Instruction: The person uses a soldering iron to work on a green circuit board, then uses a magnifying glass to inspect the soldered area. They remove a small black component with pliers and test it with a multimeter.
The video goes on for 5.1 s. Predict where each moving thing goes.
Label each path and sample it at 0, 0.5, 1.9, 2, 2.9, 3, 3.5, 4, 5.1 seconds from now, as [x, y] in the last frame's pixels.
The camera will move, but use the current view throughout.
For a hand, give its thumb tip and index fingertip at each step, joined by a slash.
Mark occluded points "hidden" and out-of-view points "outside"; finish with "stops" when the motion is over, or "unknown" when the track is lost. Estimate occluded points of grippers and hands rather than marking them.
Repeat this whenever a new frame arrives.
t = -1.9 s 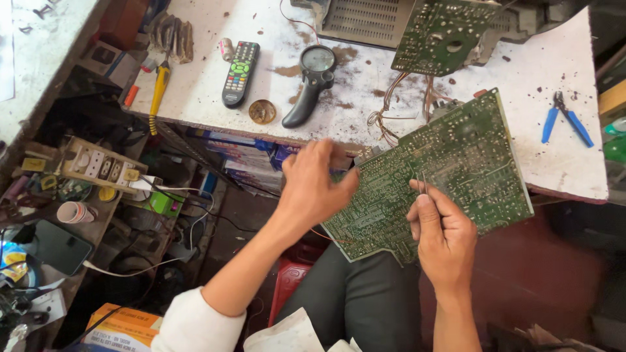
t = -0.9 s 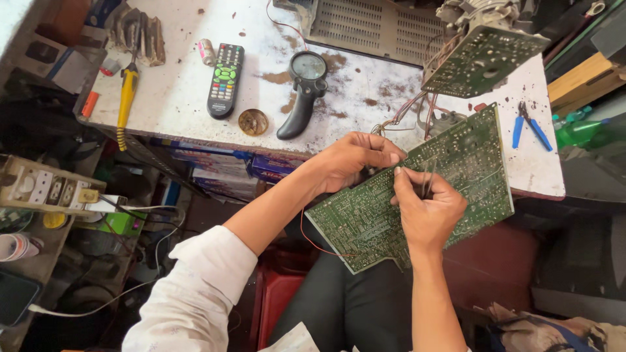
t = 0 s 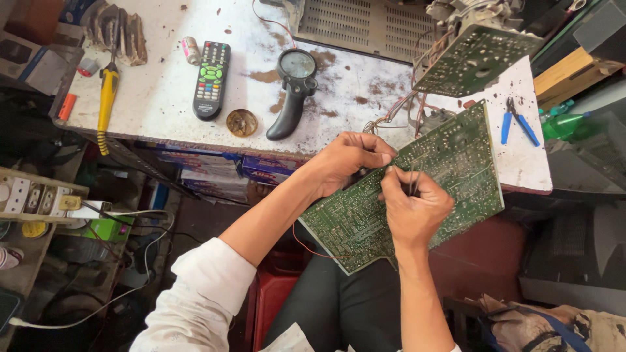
large green circuit board: [404, 191] [410, 192] [419, 188] [417, 188] [415, 190] [415, 191] [415, 195] [418, 196] [418, 187]
blue-handled cutting pliers: [515, 119] [515, 119] [518, 107] [516, 104] [414, 200] [412, 199] [410, 202] [408, 201] [394, 221]
metal tweezers: [412, 186] [411, 187] hidden hidden [531, 167] stops
left hand: [388, 159]/[392, 156] [388, 158]/[392, 157] [390, 155]/[391, 158] [390, 154]/[391, 157] [392, 156]/[394, 160] [393, 156]/[395, 160] [395, 158]/[397, 162] [395, 159]/[397, 162] [372, 162]/[380, 158]
right hand: [391, 168]/[390, 174] [394, 165]/[390, 175] [499, 119]/[524, 125] [505, 113]/[527, 117] [398, 203]/[414, 176] [396, 202]/[412, 177] [397, 201]/[413, 182] [408, 197]/[399, 193] [380, 220]/[392, 199]

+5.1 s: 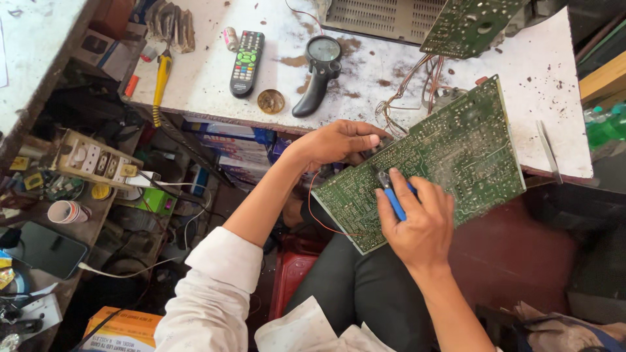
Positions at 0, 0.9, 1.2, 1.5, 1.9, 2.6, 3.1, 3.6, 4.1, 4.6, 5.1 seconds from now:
blue-handled cutting pliers: [393, 194] [380, 218] [385, 200] [379, 195] [379, 194] [380, 195] [410, 200] [404, 197] [469, 179] [595, 113] [541, 111]
left hand: [378, 141]/[388, 140] [358, 176]/[355, 170] [332, 171]/[329, 156] [350, 167]/[358, 153] [348, 170]/[360, 158] [371, 147]/[374, 151] [374, 147]/[385, 140] [372, 148]/[380, 142] [367, 146]/[373, 138] [372, 147]/[383, 129] [367, 165]/[360, 151]
right hand: [380, 193]/[392, 172] [367, 220]/[384, 194] [372, 197]/[390, 175] [367, 192]/[383, 170] [368, 189]/[382, 174] [368, 192]/[385, 170] [396, 197]/[419, 174] [388, 196]/[407, 173] [455, 173]/[473, 159] [587, 110]/[592, 111] [555, 96]/[579, 88]

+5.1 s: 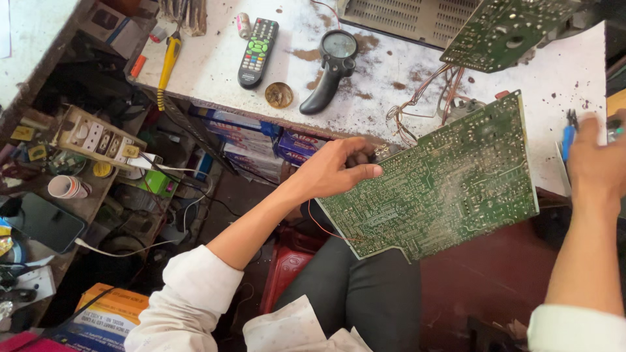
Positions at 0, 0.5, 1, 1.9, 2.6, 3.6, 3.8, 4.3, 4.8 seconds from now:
large green circuit board: [433, 179] [427, 180] [420, 180] [420, 181] [415, 180] [419, 176] [421, 177] [433, 193] [425, 184]
small black component with metal pins: [379, 153] [369, 157] [365, 157] [365, 164] [361, 160] [362, 158] [364, 159] [358, 147] [371, 150]
left hand: [377, 173]/[372, 156] [373, 171]/[363, 172] [360, 177]/[354, 176] [360, 181]/[357, 174] [357, 179]/[355, 175] [358, 174]/[352, 174] [361, 177]/[353, 175] [365, 168]/[364, 153] [363, 160]/[375, 157]
right hand: [589, 120]/[617, 114] [376, 162]/[368, 145] [379, 159]/[367, 147] [372, 171]/[357, 160] [370, 171]/[362, 163] [376, 166]/[364, 159] [377, 167]/[367, 160] [379, 159]/[375, 149] [567, 148]/[595, 152]

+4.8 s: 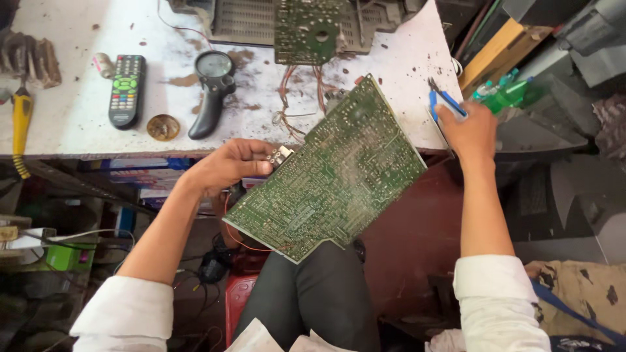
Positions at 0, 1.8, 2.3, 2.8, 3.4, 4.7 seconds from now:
large green circuit board: [331, 174] [343, 170] stops
blue-handled cutting pliers: [441, 100] hidden hidden hidden hidden [454, 132]
small black component with metal pins: [281, 155] [230, 143] [172, 229] [238, 305] [172, 239] [306, 248]
left hand: [272, 168]/[284, 161] [222, 157]/[234, 147] [159, 263]/[185, 203] [207, 324]/[232, 266] [205, 250]/[178, 216] [300, 256]/[296, 228]

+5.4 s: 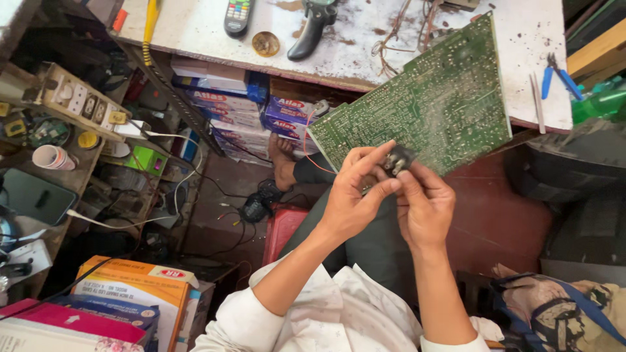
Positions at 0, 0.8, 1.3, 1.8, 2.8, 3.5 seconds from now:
small black component with metal pins: [397, 160] [386, 162] [367, 151] [365, 108] [371, 72] [362, 69]
left hand: [395, 185]/[392, 147] [380, 182]/[383, 142] [371, 166]/[369, 138] [361, 111]/[357, 86] [372, 68]/[375, 70] [359, 49]/[367, 71]
right hand: [404, 173]/[405, 157] [395, 175]/[393, 161] [380, 160]/[378, 147] [381, 116]/[374, 101] [419, 134]/[415, 126] [404, 119]/[407, 100]

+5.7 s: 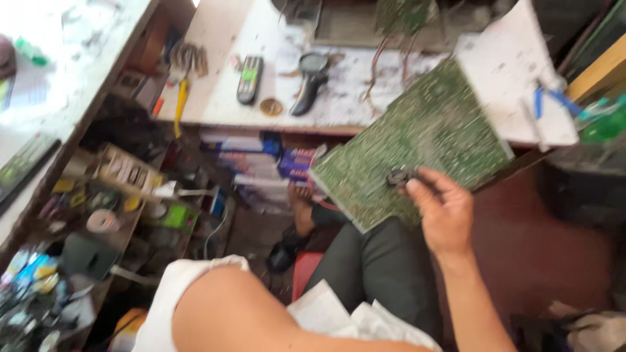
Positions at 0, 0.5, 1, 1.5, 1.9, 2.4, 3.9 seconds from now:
small black component with metal pins: [401, 177] [413, 173] [418, 174] [420, 171] [406, 166] [398, 165] [399, 169]
right hand: [413, 188]/[413, 172] [420, 181]/[425, 167] [432, 180]/[430, 169] [427, 177]/[433, 165] [417, 174]/[420, 160] [412, 175]/[408, 161] [411, 177]/[408, 164]

